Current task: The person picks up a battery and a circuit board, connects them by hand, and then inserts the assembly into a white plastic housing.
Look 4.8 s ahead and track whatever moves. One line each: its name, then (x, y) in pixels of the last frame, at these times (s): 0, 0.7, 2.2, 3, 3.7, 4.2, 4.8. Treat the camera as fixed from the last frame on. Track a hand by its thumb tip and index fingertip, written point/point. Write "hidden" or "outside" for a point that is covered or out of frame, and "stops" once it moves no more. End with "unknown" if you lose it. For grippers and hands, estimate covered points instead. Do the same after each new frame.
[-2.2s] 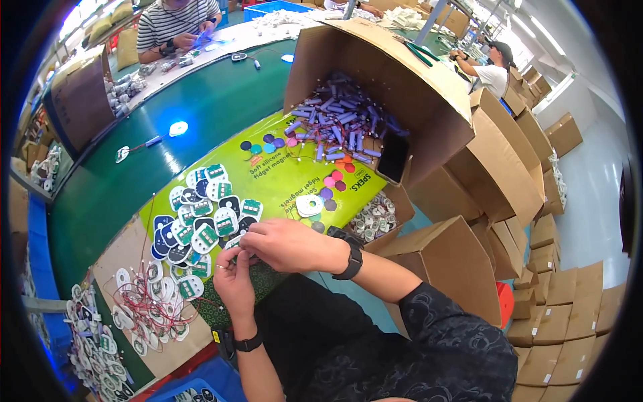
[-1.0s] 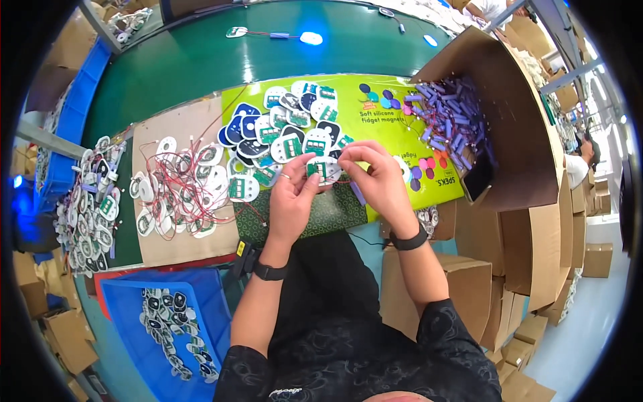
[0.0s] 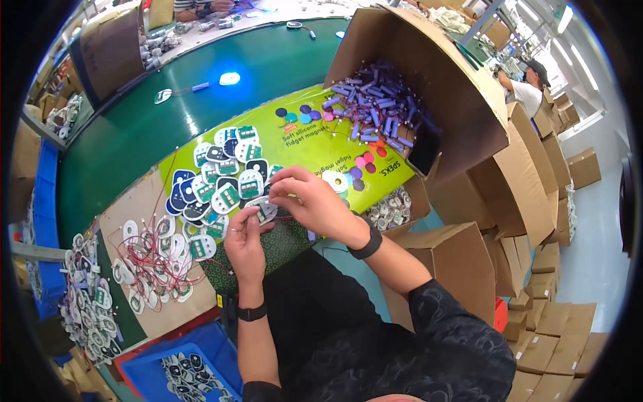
white and green circuit board: (262, 209) (258, 212) (280, 166) (298, 198) (264, 213) stops
purple battery with wire: (310, 234) hidden (290, 188) (304, 221) (301, 241) stops
left hand: (251, 216)/(255, 207) (256, 216)/(258, 210) (267, 175)/(274, 170) (285, 209)/(280, 184) (256, 218)/(250, 199) (259, 218)/(252, 199) (262, 217)/(257, 200)
right hand: (279, 200)/(277, 195) (271, 215)/(269, 207) (271, 128)/(274, 124) (285, 118)/(283, 113) (281, 210)/(281, 204) stops

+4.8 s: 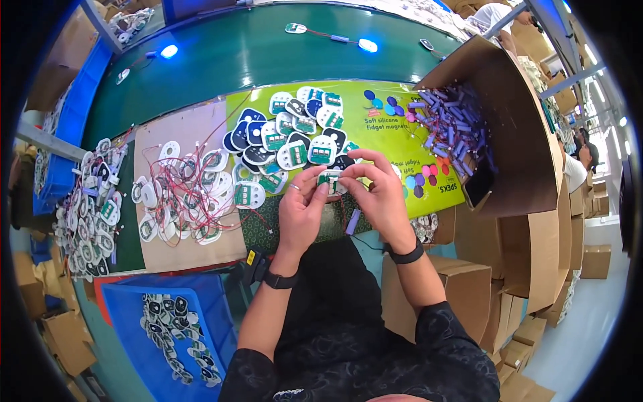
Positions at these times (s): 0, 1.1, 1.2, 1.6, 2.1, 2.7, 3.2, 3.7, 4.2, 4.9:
white and green circuit board: (333, 182) (328, 181) (329, 181) (321, 182) (322, 179) (321, 182) (330, 181) (328, 178) (322, 185) (406, 102)
purple battery with wire: (353, 222) (350, 224) (350, 225) (345, 227) (346, 226) (344, 229) (351, 225) (349, 222) (339, 221) (395, 168)
white LED housing with wire: (396, 174) (396, 174) (396, 174) (396, 174) (396, 174) (396, 174) (396, 174) (396, 174) (396, 174) (418, 171)
left hand: (324, 185)/(324, 167) (322, 184)/(321, 166) (323, 182)/(323, 165) (310, 188)/(307, 169) (312, 184)/(310, 166) (310, 187)/(309, 167) (323, 186)/(323, 166) (317, 180)/(315, 161) (312, 189)/(307, 170) (400, 101)/(399, 77)
right hand: (347, 182)/(348, 175) (343, 181)/(341, 178) (345, 179)/(342, 176) (335, 184)/(336, 180) (338, 183)/(340, 179) (337, 184)/(338, 181) (346, 183)/(344, 179) (350, 171)/(350, 162) (396, 165)/(396, 163) (411, 166)/(409, 162)

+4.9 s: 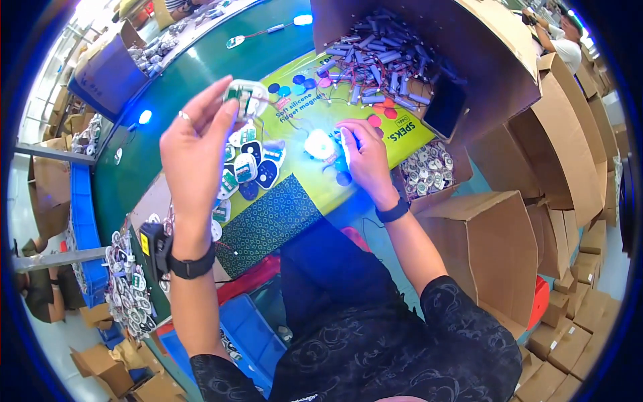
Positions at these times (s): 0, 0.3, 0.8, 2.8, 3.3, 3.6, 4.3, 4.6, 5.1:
white and green circuit board: (246, 99) (249, 48) (250, 73) (290, 125) (280, 128) (282, 134) (308, 133) (290, 127) (303, 128)
purple battery with wire: (291, 157) (289, 113) (301, 146) hidden (286, 169) (286, 173) (316, 175) (304, 163) (330, 141)
white LED housing with wire: (320, 145) (291, 123) (283, 157) (326, 171) (423, 211) (456, 199) hidden hidden hidden
left hand: (232, 107)/(226, 84) (238, 46)/(238, 28) (234, 70)/(234, 51) (262, 104)/(286, 108) (262, 102)/(287, 110) (265, 103)/(288, 113) (296, 114)/(317, 111) (271, 111)/(291, 106) (286, 110)/(303, 107)
right hand: (343, 132)/(341, 129) (345, 129)/(341, 123) (279, 97)/(278, 84) (307, 109)/(296, 123) (488, 184)/(476, 192) (484, 173)/(479, 180) (387, 227)/(377, 212) (338, 175)/(351, 134) (340, 147)/(337, 123)

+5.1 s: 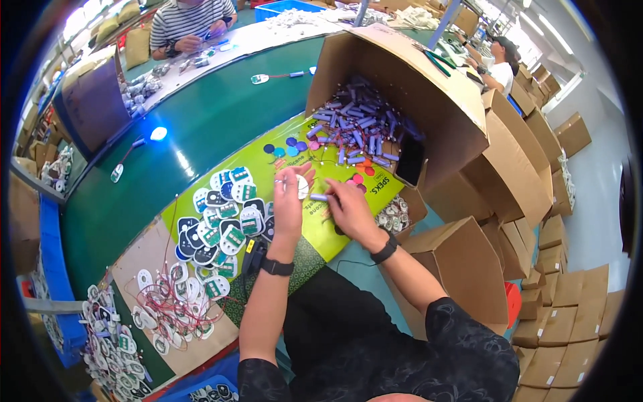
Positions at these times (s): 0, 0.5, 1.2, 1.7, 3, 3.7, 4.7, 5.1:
white and green circuit board: (299, 187) (311, 173) (322, 176) hidden (289, 181) (288, 178) (291, 179) (294, 175)
purple battery with wire: (320, 198) (335, 190) hidden hidden (319, 202) stops
white LED housing with wire: hidden hidden hidden hidden (347, 202) (344, 216) stops
left hand: (286, 170)/(297, 168) (309, 164)/(313, 163) (309, 162)/(317, 161) (316, 169)/(324, 164) (281, 165)/(291, 161) (291, 165)/(296, 157) (284, 171)/(281, 156) (291, 174)/(289, 159)
right hand: (328, 202)/(326, 182) (357, 185)/(357, 162) (180, 204)/(173, 200) (157, 212)/(152, 210) (326, 169)/(323, 166) (298, 166)/(298, 157) (303, 163)/(303, 162) (307, 167)/(309, 163)

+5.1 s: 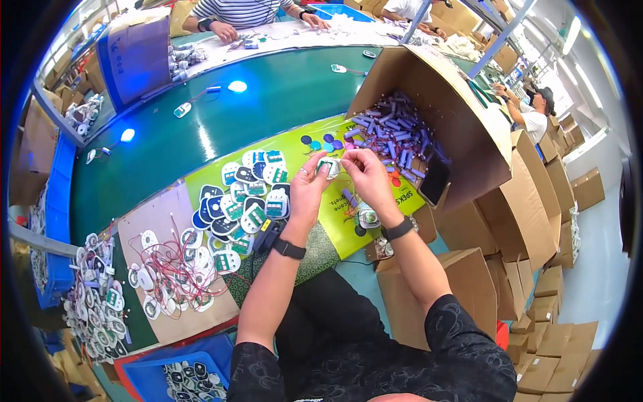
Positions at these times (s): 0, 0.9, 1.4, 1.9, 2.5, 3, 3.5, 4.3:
white and green circuit board: (329, 168) (332, 169) (341, 177) (340, 175) (342, 176) (341, 178) (348, 175) (349, 175)
white LED housing with wire: (369, 217) (367, 217) (370, 218) (370, 218) (371, 217) (369, 217) (371, 216) (386, 196)
left hand: (326, 166)/(327, 152) (327, 169)/(325, 162) (335, 177)/(334, 168) (333, 176)/(333, 163) (335, 176)/(336, 166) (336, 179)/(336, 168) (338, 174)/(339, 160) (328, 172)/(323, 159)
right hand: (343, 163)/(346, 160) (342, 168)/(344, 166) (351, 176)/(353, 173) (348, 174)/(350, 173) (349, 176)/(352, 174) (349, 177)/(350, 174) (368, 166)/(367, 163) (388, 191)/(382, 189)

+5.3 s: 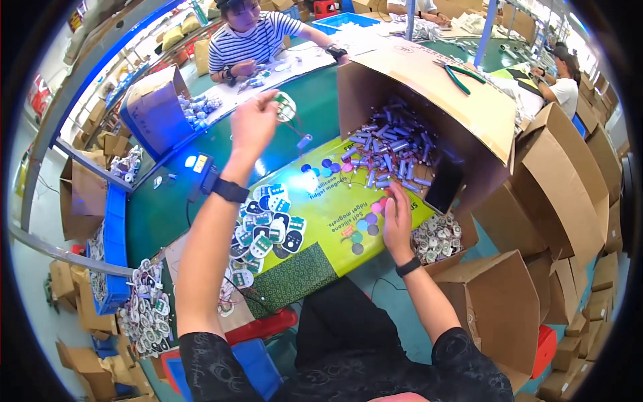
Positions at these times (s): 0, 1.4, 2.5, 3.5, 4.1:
white and green circuit board: (283, 107) (220, 172) stops
purple battery with wire: (304, 142) (230, 165) stops
white LED housing with wire: (309, 182) (270, 138) stops
left hand: (275, 104)/(275, 94) (367, 186)/(365, 175) (293, 215)/(296, 203) (287, 214)/(287, 201) (265, 218)/(260, 203)
right hand: (392, 201)/(393, 186) (383, 214)/(381, 204) (372, 196)/(375, 178) (339, 219)/(350, 194) (299, 164)/(296, 167)

